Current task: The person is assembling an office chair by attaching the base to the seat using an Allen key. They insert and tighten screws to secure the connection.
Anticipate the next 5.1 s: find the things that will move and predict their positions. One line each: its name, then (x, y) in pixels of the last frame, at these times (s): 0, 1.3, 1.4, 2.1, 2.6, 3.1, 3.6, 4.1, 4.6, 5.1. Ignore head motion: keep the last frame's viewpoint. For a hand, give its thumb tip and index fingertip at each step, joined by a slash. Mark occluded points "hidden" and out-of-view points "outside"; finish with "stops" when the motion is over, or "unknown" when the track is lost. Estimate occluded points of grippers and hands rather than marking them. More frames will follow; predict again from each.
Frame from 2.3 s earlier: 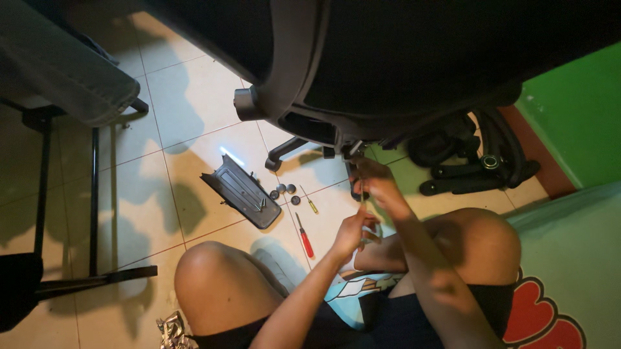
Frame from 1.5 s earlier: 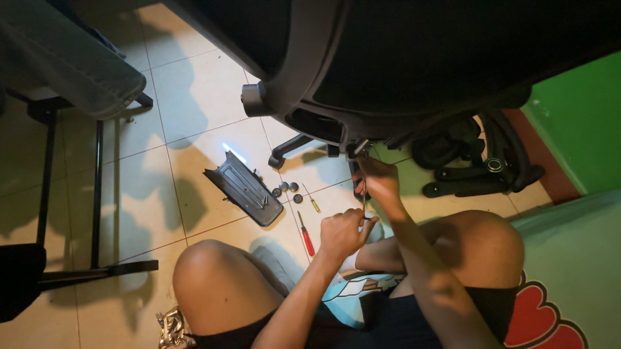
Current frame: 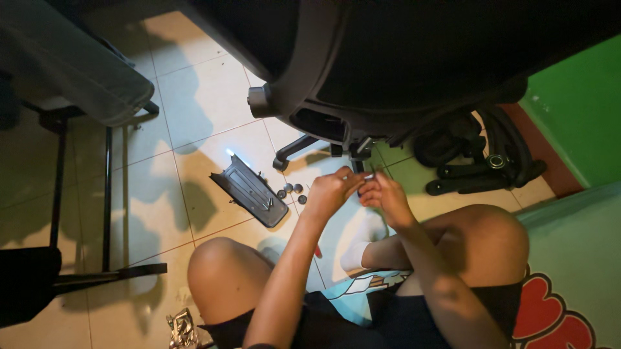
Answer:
metal Allen key: (367, 177) (343, 161) (344, 162) (340, 160) (341, 159) (340, 161) (339, 158) (341, 157) (345, 157) (347, 159)
left hand: (356, 185)/(362, 178) (331, 167)/(331, 161) (331, 167)/(331, 162) (328, 163)/(329, 160) (328, 163)/(329, 157) (328, 164)/(327, 160) (327, 161)/(328, 155) (326, 158)/(329, 156) (337, 151)/(330, 157) (335, 152)/(329, 166)
right hand: (379, 174)/(366, 182) (369, 158)/(364, 158) (369, 158)/(364, 158) (366, 159)/(359, 159) (367, 158)/(361, 157) (366, 158)/(360, 157) (364, 158)/(360, 158) (362, 162)/(361, 150) (366, 152)/(358, 156) (368, 155)/(363, 153)

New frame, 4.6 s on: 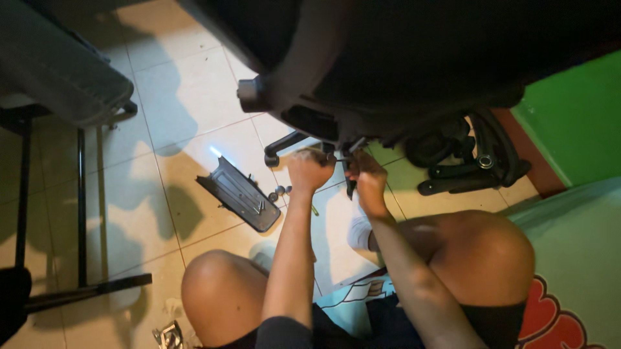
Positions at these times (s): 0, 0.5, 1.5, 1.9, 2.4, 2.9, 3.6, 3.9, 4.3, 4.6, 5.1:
metal Allen key: (339, 160) (341, 162) (338, 152) (340, 160) (346, 155) (325, 157) (321, 166) (337, 176) (334, 174) (331, 181) (324, 179)
left hand: (331, 154)/(323, 160) (329, 154)/(322, 169) (332, 150)/(322, 153) (337, 153)/(331, 163) (344, 154)/(337, 161) (322, 153)/(318, 149) (322, 139)/(324, 137) (336, 150)/(337, 142) (335, 149)/(337, 141) (333, 156)/(336, 150) (280, 157)/(315, 134)
right hand: (360, 155)/(352, 159) (362, 158)/(357, 156) (362, 154)/(353, 153) (362, 158)/(356, 150) (347, 151)/(359, 152) (352, 153)/(347, 152) (364, 160)/(361, 151) (382, 155)/(373, 143) (387, 152)/(370, 136) (390, 158)/(371, 138) (383, 159)/(358, 134)

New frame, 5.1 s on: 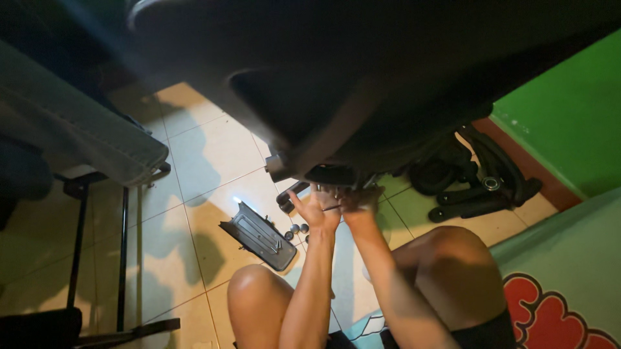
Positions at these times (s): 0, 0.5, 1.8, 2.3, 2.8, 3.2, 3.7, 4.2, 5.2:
metal Allen key: (332, 208) (335, 205) (383, 195) (369, 197) (352, 201) (349, 201) (346, 202) (343, 203) hidden
left hand: (288, 191)/(317, 168) (306, 182)/(321, 180) (308, 177)/(313, 178) (308, 178)/(314, 174) (349, 203)/(342, 189) (343, 202)/(338, 183) (347, 204)/(346, 194) (340, 199)/(341, 191) (343, 200)/(343, 191)
right hand: (385, 185)/(358, 164) (384, 184)/(365, 170) (379, 200)/(381, 196) (357, 212)/(354, 212) (364, 207)/(358, 201) (358, 211)/(351, 204) (352, 204)/(347, 201) (348, 203)/(345, 196) (346, 205)/(337, 199)

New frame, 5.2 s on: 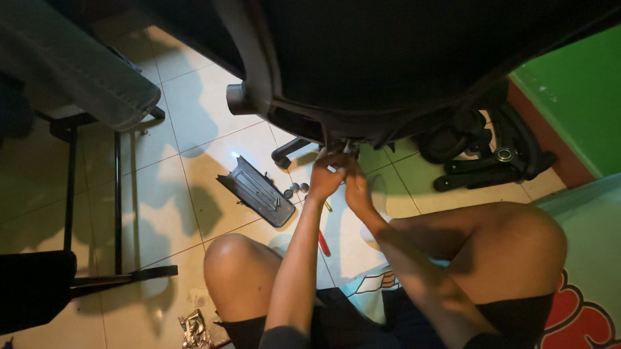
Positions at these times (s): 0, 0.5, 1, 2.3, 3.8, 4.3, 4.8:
metal Allen key: hidden hidden hidden (339, 169) (319, 165) hidden hidden
left hand: (347, 164)/(347, 155) (345, 163)/(346, 152) (345, 164)/(348, 154) (334, 160)/(339, 161) (348, 171)/(343, 148) (351, 154)/(344, 137) (340, 164)/(341, 155)
right hand: (349, 169)/(340, 163) (349, 168)/(342, 159) (351, 169)/(347, 158) (355, 165)/(349, 157) (355, 164)/(349, 165) (347, 159)/(339, 155) (356, 157)/(341, 158)

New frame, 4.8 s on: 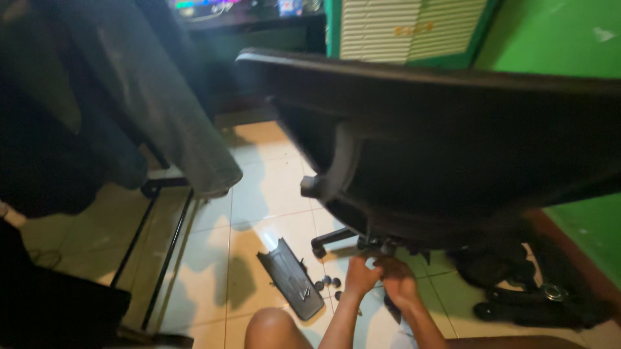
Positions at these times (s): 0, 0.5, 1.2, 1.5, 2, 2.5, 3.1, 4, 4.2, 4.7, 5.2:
metal Allen key: hidden hidden hidden hidden hidden (398, 275) (405, 262) (340, 249) (357, 254) stops
left hand: (382, 263)/(383, 254) (380, 263)/(387, 252) (382, 258)/(388, 252) (381, 257)/(387, 252) (381, 255)/(382, 253) (382, 270)/(390, 260) (377, 255)/(384, 255) (363, 256)/(379, 253) (353, 254)/(373, 251) (374, 259)/(376, 259) (380, 263)/(380, 261)
right hand: (396, 259)/(381, 257) (369, 263)/(368, 250) (384, 264)/(392, 249) (389, 256)/(393, 243) (391, 273)/(390, 267) (401, 282)/(404, 278) (431, 265)/(424, 260) (340, 255)/(341, 247) (347, 251)/(349, 243) (356, 269)/(362, 264) (389, 264)/(383, 260)

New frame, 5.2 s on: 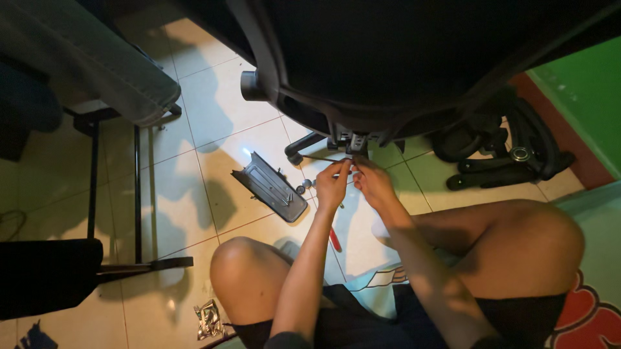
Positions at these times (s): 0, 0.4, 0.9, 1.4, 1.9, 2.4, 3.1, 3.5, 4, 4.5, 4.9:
metal Allen key: (324, 159) (321, 154) (320, 154) (319, 154) (324, 156) (351, 184) (355, 188) (356, 187) (360, 184) (356, 183) (366, 187)
left hand: (347, 163)/(349, 161) (338, 157)/(340, 156) (336, 157)/(339, 155) (335, 156)/(341, 159) (336, 161)/(343, 159) (349, 176)/(352, 171) (355, 164)/(358, 164) (355, 162)/(358, 163) (354, 164)/(361, 157) stops
right hand: (359, 162)/(353, 160) (355, 156)/(352, 156) (355, 155)/(351, 156) (354, 155)/(352, 154) (355, 155)/(354, 154) (360, 200)/(354, 202) (357, 199)/(348, 195) (357, 200)/(348, 194) (368, 207)/(359, 208) (358, 209)/(354, 222) (353, 223)/(352, 224)

